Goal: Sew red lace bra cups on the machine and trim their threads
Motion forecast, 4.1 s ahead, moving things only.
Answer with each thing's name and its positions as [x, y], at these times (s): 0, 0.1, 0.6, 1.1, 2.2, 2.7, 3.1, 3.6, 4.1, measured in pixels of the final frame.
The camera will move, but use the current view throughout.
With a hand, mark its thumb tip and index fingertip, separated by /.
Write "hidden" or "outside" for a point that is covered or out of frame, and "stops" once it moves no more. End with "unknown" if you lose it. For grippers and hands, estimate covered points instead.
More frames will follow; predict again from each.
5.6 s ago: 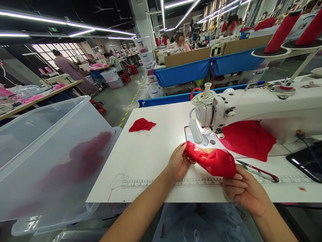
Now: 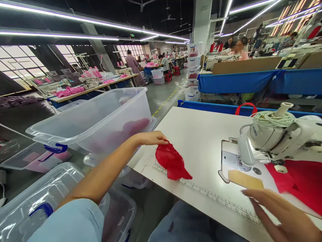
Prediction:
red lace bra cup: [171, 161] [164, 152] [197, 167] [236, 189] [241, 189] [262, 196] [260, 198] [240, 201] [244, 198]
left hand: [171, 138]/[165, 140] [170, 130]/[164, 134] [197, 137]/[198, 142] [236, 165]/[236, 164] [243, 165]/[235, 173] [238, 160]/[242, 171] [245, 163]/[243, 165] [247, 169]/[241, 172] [244, 170]/[243, 173]
right hand: [238, 205]/[229, 194] [224, 195]/[215, 185] [214, 172]/[216, 169] [245, 181]/[235, 173] [261, 177]/[252, 173] [310, 204]/[294, 195] [314, 219]/[292, 206] [251, 189]/[236, 178] [252, 175]/[244, 166]

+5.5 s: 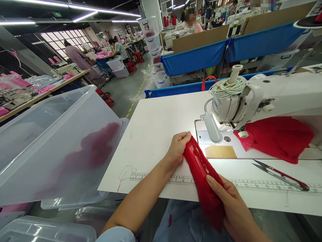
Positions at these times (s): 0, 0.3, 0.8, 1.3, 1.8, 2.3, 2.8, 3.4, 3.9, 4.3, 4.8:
red lace bra cup: [204, 180] [210, 169] [208, 163] [199, 167] [203, 159] [210, 161] [191, 177] [209, 162] [206, 159] [207, 157] [195, 154]
left hand: [194, 128]/[186, 141] [195, 129]/[200, 142] [204, 137]/[202, 144] [200, 131]/[192, 141] [193, 126]/[198, 137] [194, 127]/[195, 133] [188, 125]/[183, 136] [209, 149]/[213, 147] [208, 141]/[206, 141] [207, 139]/[206, 138] [196, 133]/[192, 136]
right hand: [206, 179]/[201, 182] [214, 161]/[212, 168] [210, 153]/[206, 160] [197, 168]/[202, 182] [206, 152]/[209, 159] [218, 157]/[222, 164] [190, 198]/[201, 218] [209, 148]/[210, 158] [206, 147]/[205, 155] [216, 144]/[203, 143] [196, 147]/[193, 150]

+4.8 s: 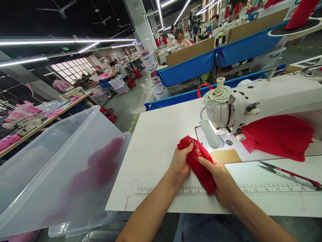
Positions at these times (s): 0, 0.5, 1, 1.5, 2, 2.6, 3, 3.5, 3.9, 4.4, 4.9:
red lace bra cup: [198, 162] [194, 162] [204, 158] [204, 158] [199, 158] [194, 161] [200, 154] [197, 154] [197, 153] [184, 144] [197, 154]
left hand: [196, 141]/[193, 144] [184, 138]/[182, 140] [192, 138]/[196, 140] [196, 139]/[197, 140] [190, 137]/[188, 140] [183, 137]/[183, 139] [201, 146]/[204, 144] [201, 145]/[200, 143] [199, 142]/[197, 142] [182, 131]/[181, 134] [194, 138]/[192, 143]
right hand: [197, 155]/[195, 158] [198, 174]/[203, 184] [213, 157]/[209, 151] [211, 149]/[205, 149] [202, 159]/[201, 165] [203, 172]/[200, 175] [206, 147]/[204, 152] [207, 149]/[213, 161] [204, 149]/[205, 158] [206, 163]/[201, 165] [206, 156]/[205, 163]

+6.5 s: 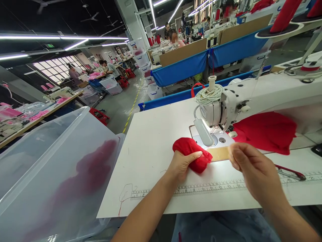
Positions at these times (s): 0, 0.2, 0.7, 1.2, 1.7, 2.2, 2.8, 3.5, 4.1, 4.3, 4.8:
red lace bra cup: hidden [192, 152] [198, 153] [199, 153] [199, 155] [201, 155] [211, 198] [226, 189] [231, 188] [225, 188] [226, 190]
red and black thread snips: [287, 172] [287, 172] [268, 179] [228, 161] [227, 165] [225, 167] [223, 170] [253, 169] [241, 166] [225, 162] [235, 159]
right hand: [232, 150]/[230, 157] [254, 165]/[256, 162] [262, 169]/[261, 168] [236, 163]/[227, 151] [226, 166]/[224, 163] unknown

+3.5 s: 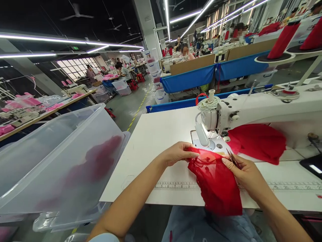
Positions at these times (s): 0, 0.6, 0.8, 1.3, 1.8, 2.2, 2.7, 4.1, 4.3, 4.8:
red lace bra cup: [215, 182] [220, 181] [215, 180] [216, 183] [215, 183] [216, 180] [213, 181] [209, 180] stops
red and black thread snips: [234, 161] [224, 155] [211, 150] [216, 150] [205, 147] [215, 148] [211, 148] [209, 150] [208, 152] [206, 150]
left hand: [203, 155]/[198, 156] [212, 156]/[212, 159] [212, 160]/[214, 163] [210, 157]/[210, 164] [211, 159]/[211, 167] [206, 152]/[206, 158] [210, 157]/[207, 161] [210, 157]/[206, 162] [210, 155]/[206, 162] [210, 155]/[209, 162]
right hand: [221, 158]/[219, 161] [215, 156]/[214, 153] [207, 151]/[207, 157] [222, 160]/[220, 156] [214, 157]/[214, 164] [216, 158]/[218, 163] [216, 157]/[214, 155] [216, 162]/[213, 159] [216, 166]/[214, 161] [216, 165]/[215, 162]

